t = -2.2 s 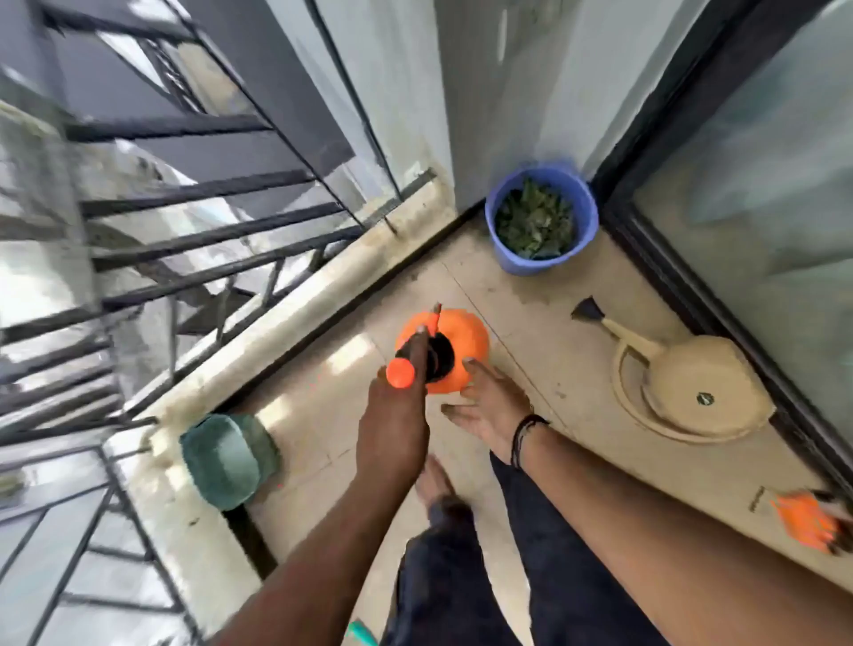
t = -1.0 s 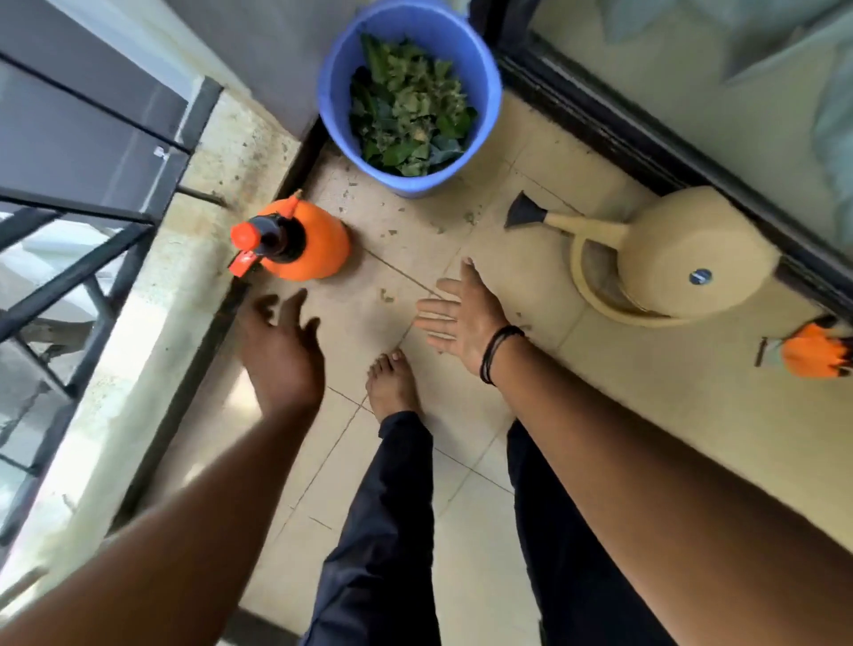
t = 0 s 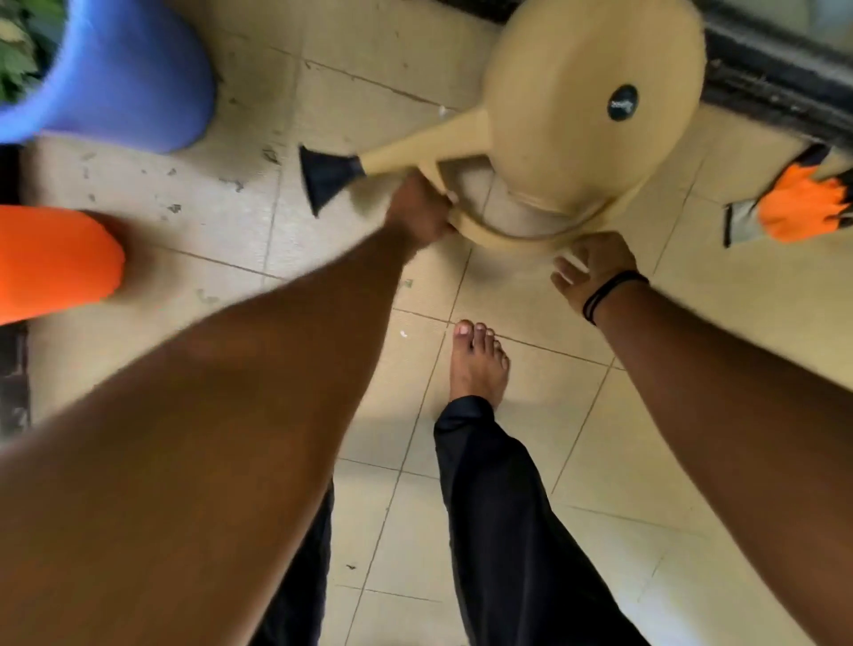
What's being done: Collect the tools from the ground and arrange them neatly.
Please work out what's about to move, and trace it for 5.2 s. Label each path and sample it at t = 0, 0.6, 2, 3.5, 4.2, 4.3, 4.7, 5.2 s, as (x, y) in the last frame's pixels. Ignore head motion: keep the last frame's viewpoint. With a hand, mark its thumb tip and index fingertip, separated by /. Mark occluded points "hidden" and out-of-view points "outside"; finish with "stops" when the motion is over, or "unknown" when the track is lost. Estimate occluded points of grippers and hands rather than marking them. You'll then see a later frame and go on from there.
beige watering can: (586, 107) (136, 446) outside hidden hidden hidden hidden hidden
left hand: (478, 332)/(469, 313) (89, 556)/(112, 546) outside unknown
right hand: (570, 245)/(565, 242) (216, 443)/(266, 387) (7, 525)/(106, 449) unknown

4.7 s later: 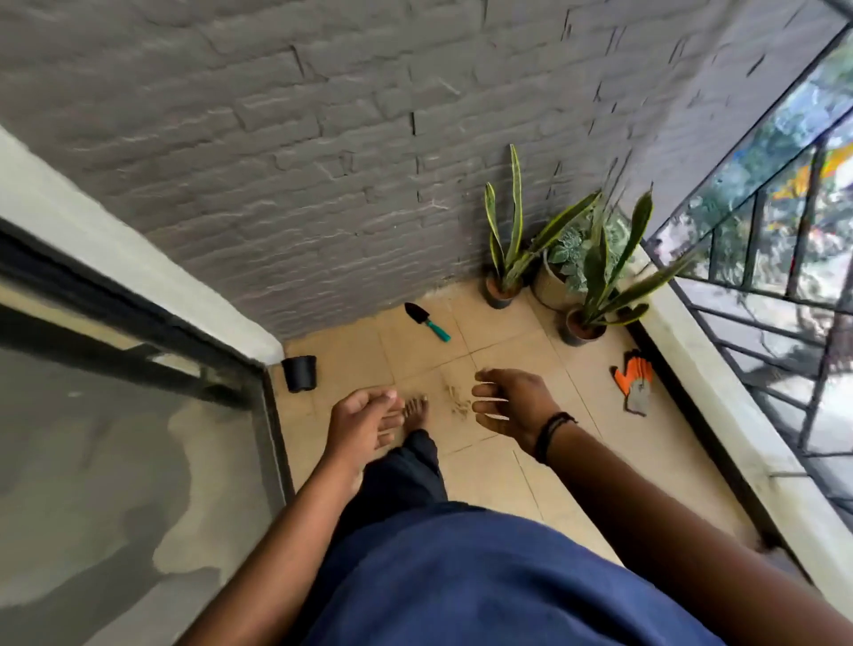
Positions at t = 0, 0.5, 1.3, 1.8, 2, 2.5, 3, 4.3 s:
teal-handled trowel: (426, 321) (426, 321) (435, 327) (518, 260) (582, 289) outside outside hidden
left hand: (394, 395)/(402, 396) (445, 350)/(448, 353) (439, 349)/(437, 360) (491, 217)/(490, 219) (552, 244)/(552, 239) (852, 533)/(843, 523) outside unknown
right hand: (492, 378)/(476, 382) (455, 353)/(453, 352) (452, 337)/(452, 336) (562, 286)/(562, 268) (636, 342)/(632, 307) outside outside unknown

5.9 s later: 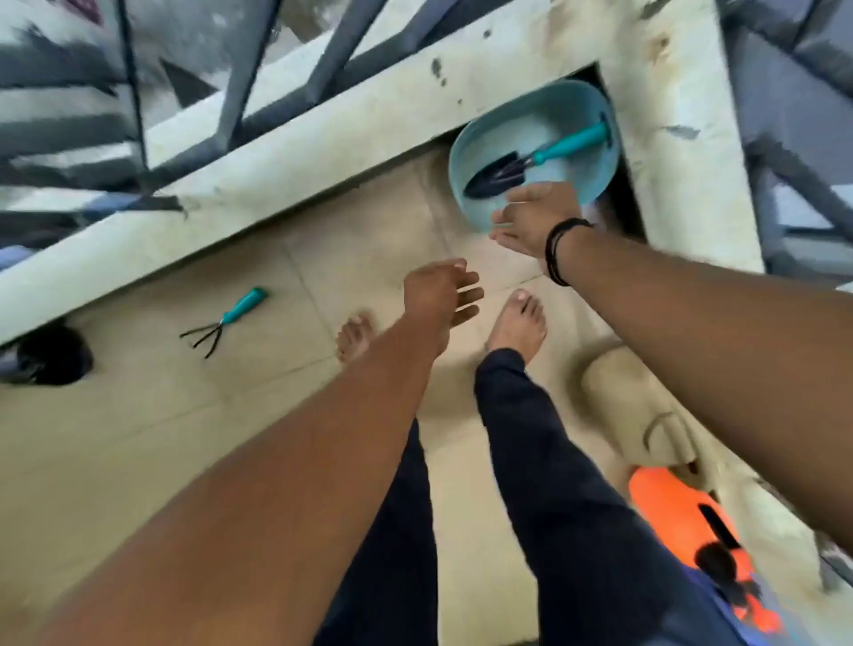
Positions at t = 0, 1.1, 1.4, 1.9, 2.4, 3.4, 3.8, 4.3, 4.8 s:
teal-handled hand rake: (227, 320) (280, 323) (366, 280) (550, 162) (509, 171) stops
left hand: (454, 273)/(464, 265) (277, 340)/(283, 330) (370, 280)/(370, 304) (506, 204)/(523, 196) (444, 239)/(442, 238) unknown

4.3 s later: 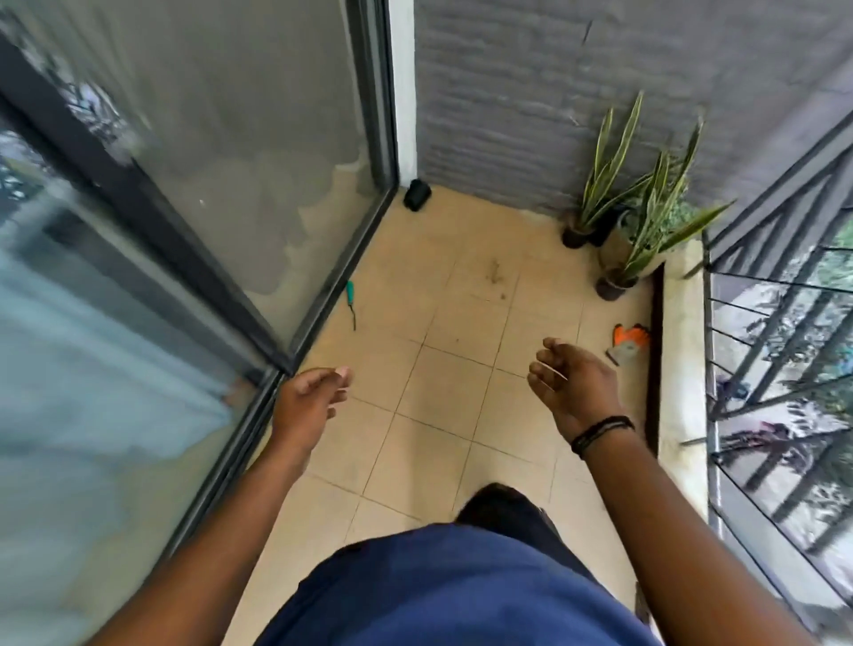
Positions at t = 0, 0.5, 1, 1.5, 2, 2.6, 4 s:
teal-handled weeder: (350, 302) (350, 302) (350, 302) (350, 302) (369, 296) (387, 131) outside
left hand: (340, 369)/(350, 374) (348, 234)/(337, 226) (329, 193)/(331, 195) (362, 279)/(358, 286) (369, 300)/(366, 301) (379, 147)/(389, 143) outside
right hand: (554, 352)/(544, 346) (471, 188)/(465, 185) (379, 169)/(374, 169) (377, 290)/(379, 300) (373, 281)/(380, 286) (404, 120)/(411, 121) outside

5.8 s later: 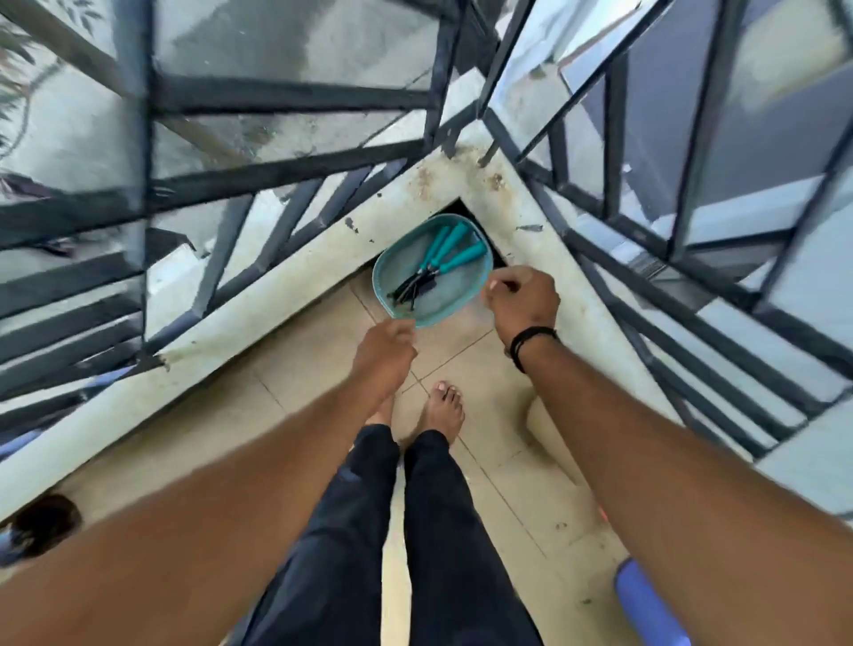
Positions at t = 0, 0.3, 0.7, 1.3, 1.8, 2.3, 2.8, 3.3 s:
left hand: (408, 348)/(415, 324) (351, 485)/(364, 495) outside outside outside outside outside outside
right hand: (493, 287)/(483, 281) (537, 402)/(535, 428) unknown

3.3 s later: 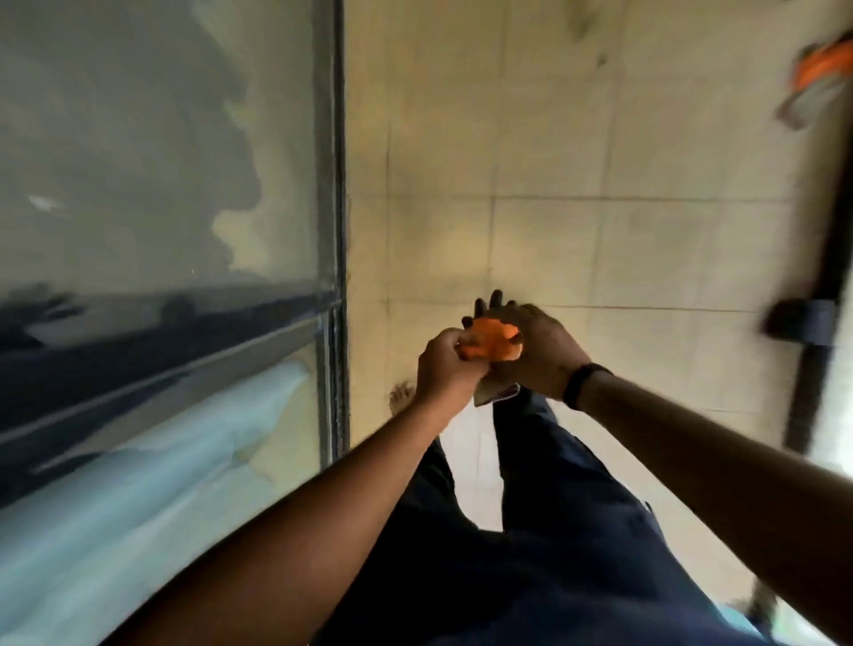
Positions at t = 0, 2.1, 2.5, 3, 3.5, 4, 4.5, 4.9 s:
orange and grey glove: (493, 341) (834, 142) outside outside outside outside outside outside
orange and grey glove: (818, 77) (818, 83) (818, 85) outside outside outside outside outside
left hand: (497, 359)/(493, 344) (852, 98)/(832, 98) outside outside outside outside outside outside
right hand: (489, 361)/(493, 327) outside outside outside outside outside outside outside

